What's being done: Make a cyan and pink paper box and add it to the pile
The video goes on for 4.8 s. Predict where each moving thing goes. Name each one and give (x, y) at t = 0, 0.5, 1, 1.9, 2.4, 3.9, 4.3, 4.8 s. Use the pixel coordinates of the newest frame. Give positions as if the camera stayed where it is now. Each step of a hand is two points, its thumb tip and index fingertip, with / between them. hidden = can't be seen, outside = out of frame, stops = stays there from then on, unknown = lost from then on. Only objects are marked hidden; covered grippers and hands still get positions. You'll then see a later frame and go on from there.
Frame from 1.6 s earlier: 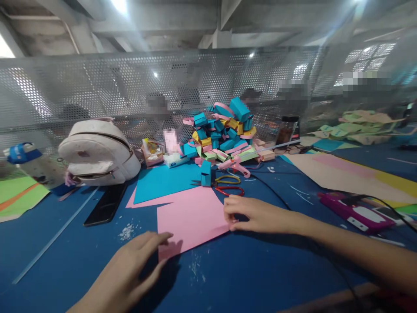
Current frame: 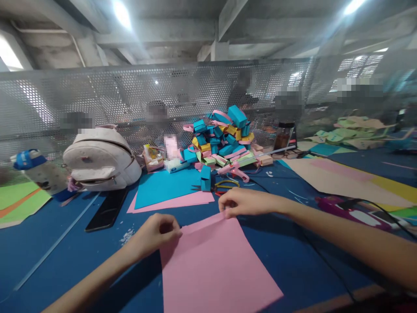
pink paper sheet: (215, 265) (228, 259) (226, 254) (227, 257) (227, 259) (217, 228) (225, 255) (220, 244)
left hand: (186, 233)/(177, 239) (189, 230)/(191, 236) (189, 232)/(196, 234) (167, 241)/(185, 241) (164, 244)/(185, 241) (197, 220)/(200, 223) (204, 222)/(197, 217) (199, 218)/(194, 224)
right hand: (227, 215)/(226, 217) (205, 225)/(205, 227) (205, 224)/(202, 229) (234, 218)/(224, 218) (247, 209)/(241, 215) outside/(206, 275) (192, 213)/(196, 215) (195, 217)/(196, 222)

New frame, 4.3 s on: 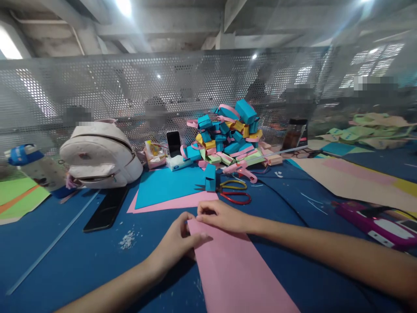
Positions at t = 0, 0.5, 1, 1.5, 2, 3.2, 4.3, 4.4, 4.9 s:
pink paper sheet: (235, 270) (228, 255) (232, 267) (226, 260) (228, 258) (226, 258) stops
left hand: (211, 230)/(202, 223) (204, 224)/(198, 230) (203, 225)/(198, 237) (198, 226)/(191, 230) (199, 233)/(190, 237) (199, 235)/(192, 239) (197, 240)/(192, 243) stops
right hand: (197, 217)/(200, 220) (200, 222)/(200, 227) (200, 227)/(204, 232) (205, 230)/(209, 230) (206, 227)/(211, 226) (209, 226)/(217, 222) (219, 233)/(221, 230) (219, 232)/(221, 230) (218, 229)/(220, 226)

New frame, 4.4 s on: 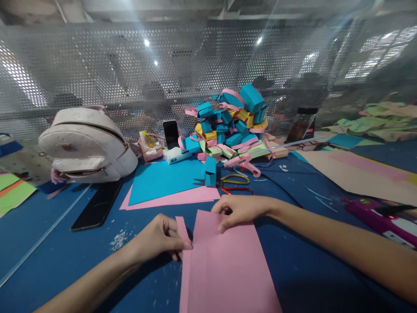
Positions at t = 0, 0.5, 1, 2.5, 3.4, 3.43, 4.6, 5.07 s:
pink paper sheet: (229, 268) (229, 264) (231, 267) (232, 259) (212, 230) (212, 230) (217, 227) (218, 224)
narrow pink paper strip: hidden hidden hidden (177, 251) (168, 227) (169, 227) (171, 238) (172, 240)
left hand: (194, 247)/(189, 249) (194, 246)/(189, 247) (195, 252)/(191, 253) (194, 248)/(189, 254) (183, 225)/(175, 233) (183, 225)/(175, 232) (185, 234)/(181, 238) (186, 234)/(181, 239)
right hand: (221, 238)/(222, 232) (220, 233)/(221, 228) (231, 243)/(233, 234) (232, 225)/(234, 221) (218, 201)/(234, 218) (219, 201)/(236, 218) (226, 202)/(247, 217) (227, 200)/(246, 215)

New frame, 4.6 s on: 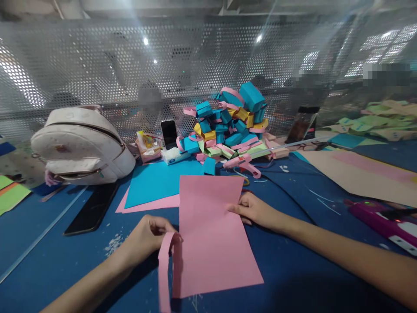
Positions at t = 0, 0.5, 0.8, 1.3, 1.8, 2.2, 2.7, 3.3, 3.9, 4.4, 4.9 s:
pink paper sheet: (215, 233) (217, 229) (217, 227) (218, 221) (216, 217) (214, 213) (215, 211) (216, 211) (220, 203) (219, 223) (219, 256)
narrow pink paper strip: (167, 245) (168, 247) (172, 251) (176, 253) (166, 251) (160, 256) (161, 267) (169, 265) (160, 267) (162, 183) (171, 189)
left hand: (182, 241)/(178, 244) (182, 241)/(177, 246) (185, 248)/(176, 253) (185, 247)/(176, 255) (184, 246)/(180, 251) (184, 246)/(180, 250) (183, 247)/(182, 250) (185, 253)/(181, 251) (183, 249)/(179, 251) (138, 183)/(149, 183) (186, 219)/(189, 212)
right hand: (225, 206)/(247, 222) (226, 204)/(246, 220) (225, 203)/(246, 220) (227, 200)/(245, 217) (228, 205)/(234, 216) (228, 219)/(227, 221) (228, 215)/(237, 219) (229, 211)/(235, 215) (234, 205)/(238, 206) (236, 198)/(233, 206) (248, 275)/(239, 273)

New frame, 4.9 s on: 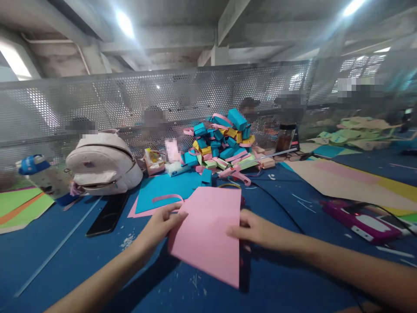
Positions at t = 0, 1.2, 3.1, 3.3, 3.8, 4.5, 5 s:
pink paper sheet: (210, 232) (210, 259) (211, 247) (217, 250) (220, 253) (215, 245) (223, 245)
left hand: (187, 208)/(190, 208) (186, 231)/(200, 224) (173, 244)/(183, 233) (181, 233)/(187, 232) (192, 242)/(206, 234) stops
right hand: (224, 233)/(223, 242) (216, 229)/(198, 224) (213, 221)/(205, 220) (215, 213)/(214, 217) (212, 222)/(211, 226) (218, 222)/(210, 220) (243, 215)/(231, 212)

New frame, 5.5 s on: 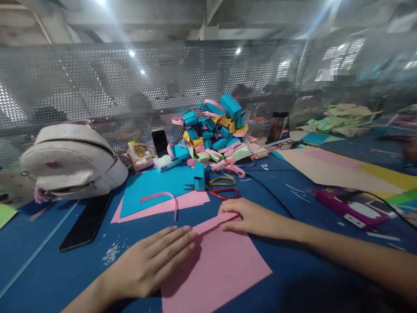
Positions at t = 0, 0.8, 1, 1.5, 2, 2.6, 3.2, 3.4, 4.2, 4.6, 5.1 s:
pink paper sheet: (215, 265) (203, 268) (204, 268) (200, 278) (216, 278) (211, 272) (228, 284) (227, 263) (201, 312) (214, 283) (219, 306)
left hand: (170, 259)/(196, 247) (175, 236)/(180, 228) (177, 241)/(184, 230) (186, 232)/(194, 238) (177, 246)/(172, 268) (162, 259)/(162, 279) (159, 257)/(170, 253) (145, 232)/(151, 216) (189, 247)/(201, 239) (192, 252)/(196, 239) (204, 264)/(193, 261)
right hand: (223, 227)/(223, 224) (219, 218)/(217, 218) (215, 220)/(211, 216) (202, 224)/(203, 229) (219, 221)/(223, 228) (229, 207)/(234, 211) (227, 236)/(217, 224) (227, 225)/(217, 227) (191, 266)/(179, 221) (201, 227)/(220, 223) (212, 238)/(204, 236)

